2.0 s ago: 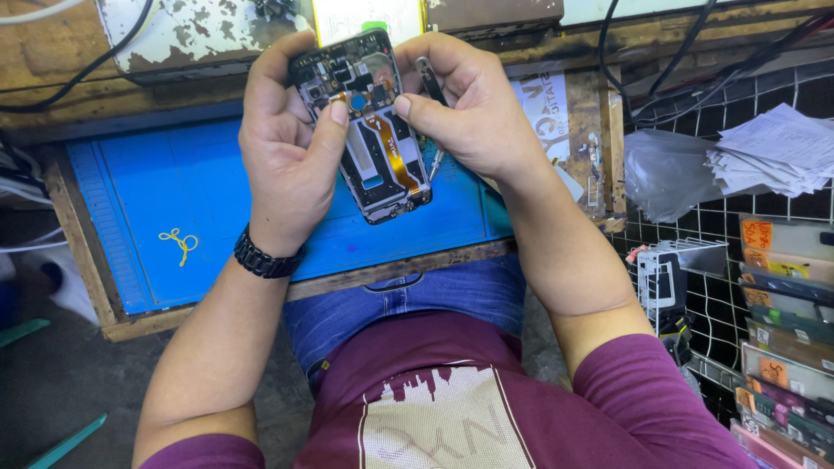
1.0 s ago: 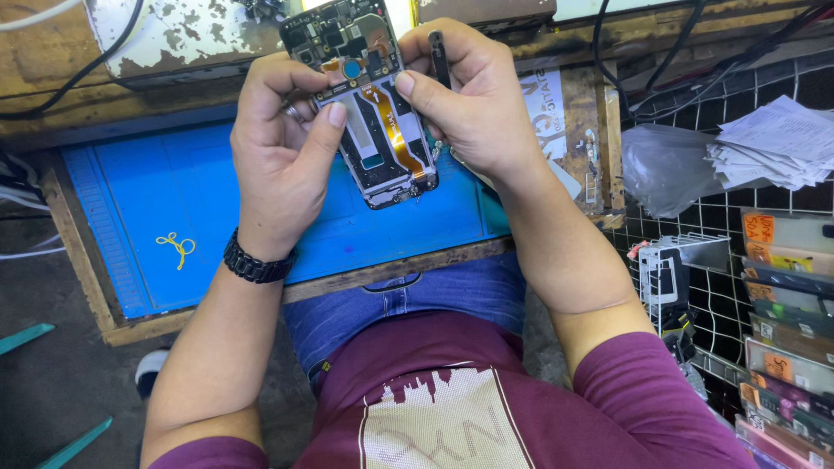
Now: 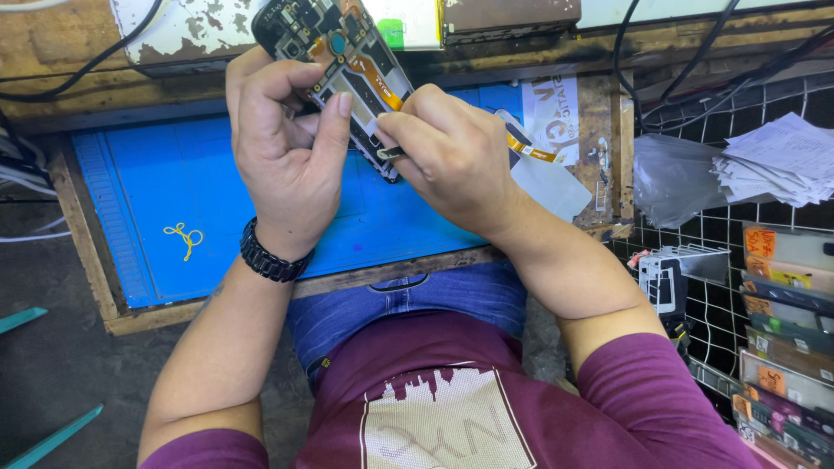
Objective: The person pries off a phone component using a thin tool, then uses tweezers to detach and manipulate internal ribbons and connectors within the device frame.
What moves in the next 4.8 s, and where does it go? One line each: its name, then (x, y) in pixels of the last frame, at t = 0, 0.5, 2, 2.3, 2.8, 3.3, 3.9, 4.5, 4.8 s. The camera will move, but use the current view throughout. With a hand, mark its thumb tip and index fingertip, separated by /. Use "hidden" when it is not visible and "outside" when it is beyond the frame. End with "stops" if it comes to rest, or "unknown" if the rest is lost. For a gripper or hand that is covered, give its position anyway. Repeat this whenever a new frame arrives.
opened phone frame: (345, 76) (343, 75) (319, 69) stops
black curved tweezers: (391, 152) (430, 124) (442, 129) (445, 127) (442, 125) (447, 122) (459, 121) (554, 94) (727, 58)
left hand: (343, 98)/(316, 78) (340, 94)/(311, 75) (309, 86)/(273, 69) stops
right hand: (378, 140)/(381, 123) (406, 119)/(411, 113) (418, 135)/(433, 110) (430, 140)/(443, 116) (427, 136)/(437, 115) (432, 134)/(444, 113) (444, 131)/(464, 106) (556, 105)/(578, 53) (758, 58)/(769, 25)

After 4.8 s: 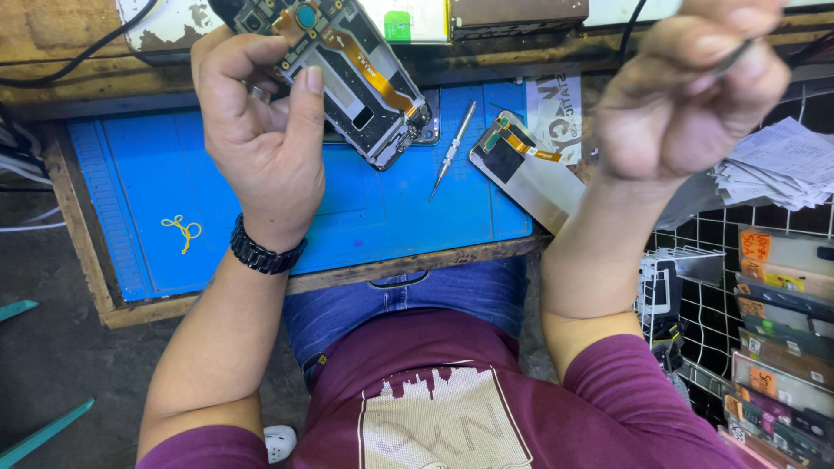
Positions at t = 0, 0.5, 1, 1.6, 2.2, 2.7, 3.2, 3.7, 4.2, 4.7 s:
opened phone frame: (327, 61) (334, 65) (342, 73) (333, 68) (303, 55) (308, 57) (312, 60) (317, 60) (318, 62) (330, 72)
black curved tweezers: (723, 63) (741, 47) (569, 78) (589, 73) (587, 17) (532, 77) (588, 62) (506, 97) (472, 89) (466, 85)
left hand: (315, 73)/(283, 59) (318, 73)/(289, 62) (325, 79)/(297, 65) (313, 73)/(289, 61) (277, 58)/(247, 45) (281, 61)/(251, 48) (280, 62)/(248, 46) (293, 65)/(265, 53) (297, 68)/(270, 58) (309, 78)/(286, 66)
right hand: (752, 64)/(764, 32) outside/(821, 5) (647, 29)/(568, 8) (692, 8)/(596, 30) (639, 5)/outside (481, 90)/(469, 58) (531, 34)/(504, 44) (478, 98)/(470, 75) (444, 110)/(455, 73) (442, 104)/(447, 70)

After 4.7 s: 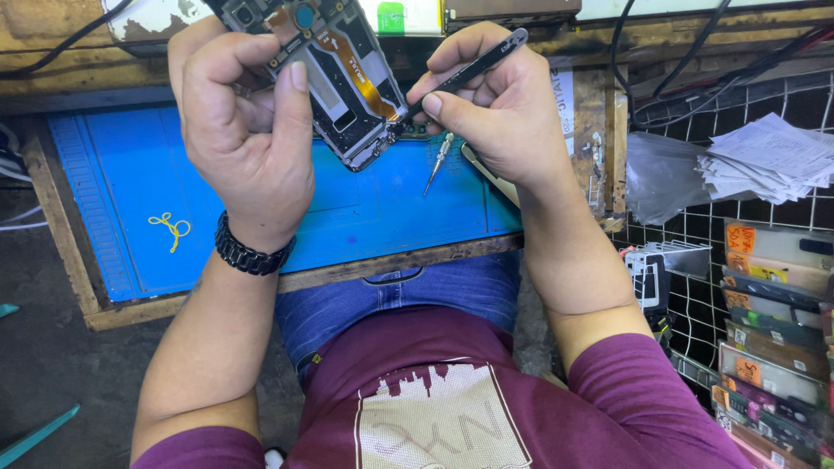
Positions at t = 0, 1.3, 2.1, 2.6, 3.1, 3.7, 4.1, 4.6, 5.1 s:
opened phone frame: (317, 63) (308, 61) (310, 66) (311, 65) (317, 73) (309, 65) (304, 70) (310, 72) (300, 59)
black curved tweezers: (459, 78) (457, 78) (456, 91) (457, 107) (460, 116) (456, 101) (455, 108) (454, 113) (469, 97)
left hand: (294, 69)/(269, 56) (282, 61)/(252, 47) (288, 65)/(255, 46) (288, 64)/(255, 48) (297, 66)/(268, 52) (287, 65)/(254, 53) (284, 66)/(246, 53) (288, 60)/(254, 50) (275, 59)/(238, 47)
right hand: (433, 97)/(439, 62) (434, 98)/(447, 63) (427, 116)/(443, 82) (422, 127)/(438, 102) (424, 138)/(438, 115) (419, 120)/(435, 96) (416, 123)/(430, 99) (415, 134)/(430, 109) (427, 106)/(448, 90)

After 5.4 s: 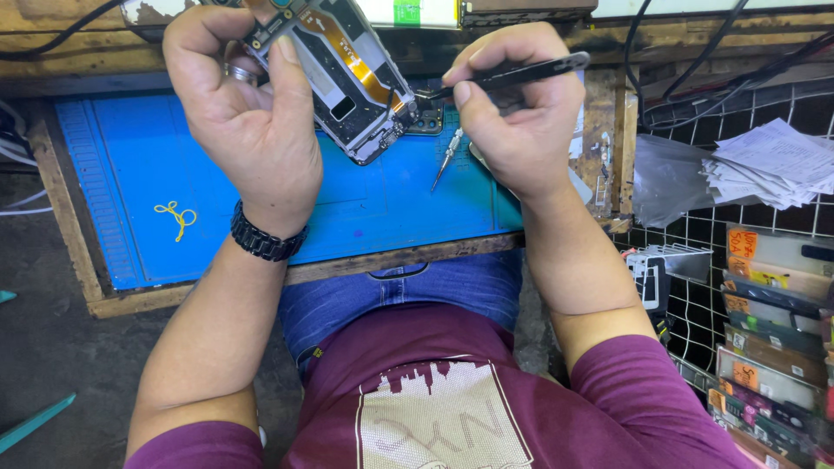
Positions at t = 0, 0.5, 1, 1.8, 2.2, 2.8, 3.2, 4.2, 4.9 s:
opened phone frame: (313, 47) (317, 51) (328, 55) (330, 58) (330, 59) (337, 61) (339, 62) (338, 62) (330, 56)
black curved tweezers: (502, 79) (478, 100) (460, 112) (463, 108) (493, 106) (428, 130) (425, 137) (420, 152) (434, 144)
left hand: (288, 43)/(250, 34) (294, 42)/(259, 36) (307, 52)/(278, 43) (308, 60)/(280, 46) (310, 59)/(283, 46) (315, 45)/(286, 33) (315, 45)/(291, 35) (316, 46)/(292, 35) (306, 35)/(275, 16)
right hand: (461, 88)/(485, 64) (439, 108)/(446, 89) (422, 116)/(427, 100) (424, 113)/(427, 99) (444, 109)/(438, 101) (425, 133)/(408, 119) (421, 139)/(402, 125) (430, 152)/(395, 136) (415, 150)/(402, 130)

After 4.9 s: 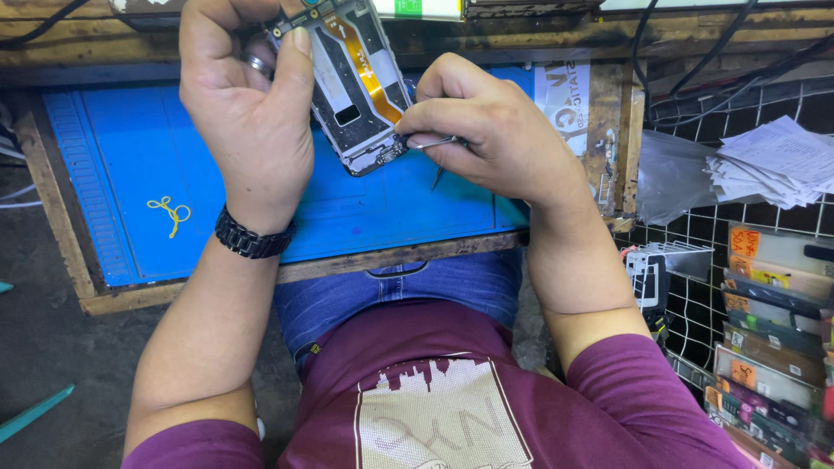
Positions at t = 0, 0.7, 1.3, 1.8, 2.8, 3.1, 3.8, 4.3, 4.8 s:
opened phone frame: (328, 52) (327, 55) (325, 50) (328, 53) (357, 124) (357, 121) (388, 140) (373, 168) (359, 146)
black curved tweezers: (434, 142) (411, 146) (420, 143) (455, 110) (504, 84) (503, 61) (509, 64) (458, 125) (423, 81)
display panel with orange ribbon: (577, 181) (577, 181) (577, 181) (577, 181) (577, 181) (577, 181) (577, 181) (552, 190) (521, 180)
left hand: (304, 30)/(272, 11) (297, 40)/(270, 22) (296, 36)/(264, 17) (298, 43)/(261, 22) (302, 114)/(368, 56) (303, 72)/(410, 76) (366, 103)/(389, 97) (366, 166)/(395, 137) (351, 147)/(379, 87)
right hand: (415, 148)/(401, 127) (403, 165)/(399, 129) (403, 159)/(401, 126) (420, 126)/(410, 56) (450, 81)/(440, 57) (458, 47)/(440, 21) (447, 75)/(440, 52) (417, 140)/(420, 119) (391, 105)/(396, 90)

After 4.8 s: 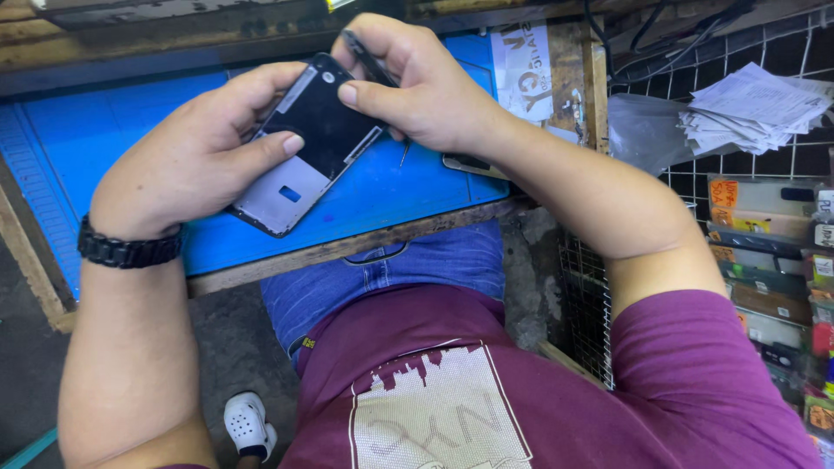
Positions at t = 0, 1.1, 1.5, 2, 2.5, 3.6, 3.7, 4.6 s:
opened phone frame: (310, 143) (323, 167) (309, 173) (298, 172) (282, 147) (294, 176) stops
black curved tweezers: (369, 63) (411, 140) (399, 149) (435, 147) (422, 146) (456, 160) (471, 162) (424, 180)
display panel with orange ribbon: (485, 162) (507, 129) stops
left hand: (302, 145)/(322, 76) (328, 218)/(315, 124) (318, 216)/(310, 145) (311, 211)/(307, 153) (299, 182)/(281, 131) (361, 229)/(351, 166) (375, 236)/(358, 168) (392, 234)/(377, 171)
right hand: (338, 94)/(342, 76) (376, 157)/(376, 106) (370, 167)/(367, 125) (430, 132)/(403, 146) (413, 119)/(405, 134) (452, 152)/(434, 139) (469, 155)/(456, 129) (403, 176)/(400, 164)

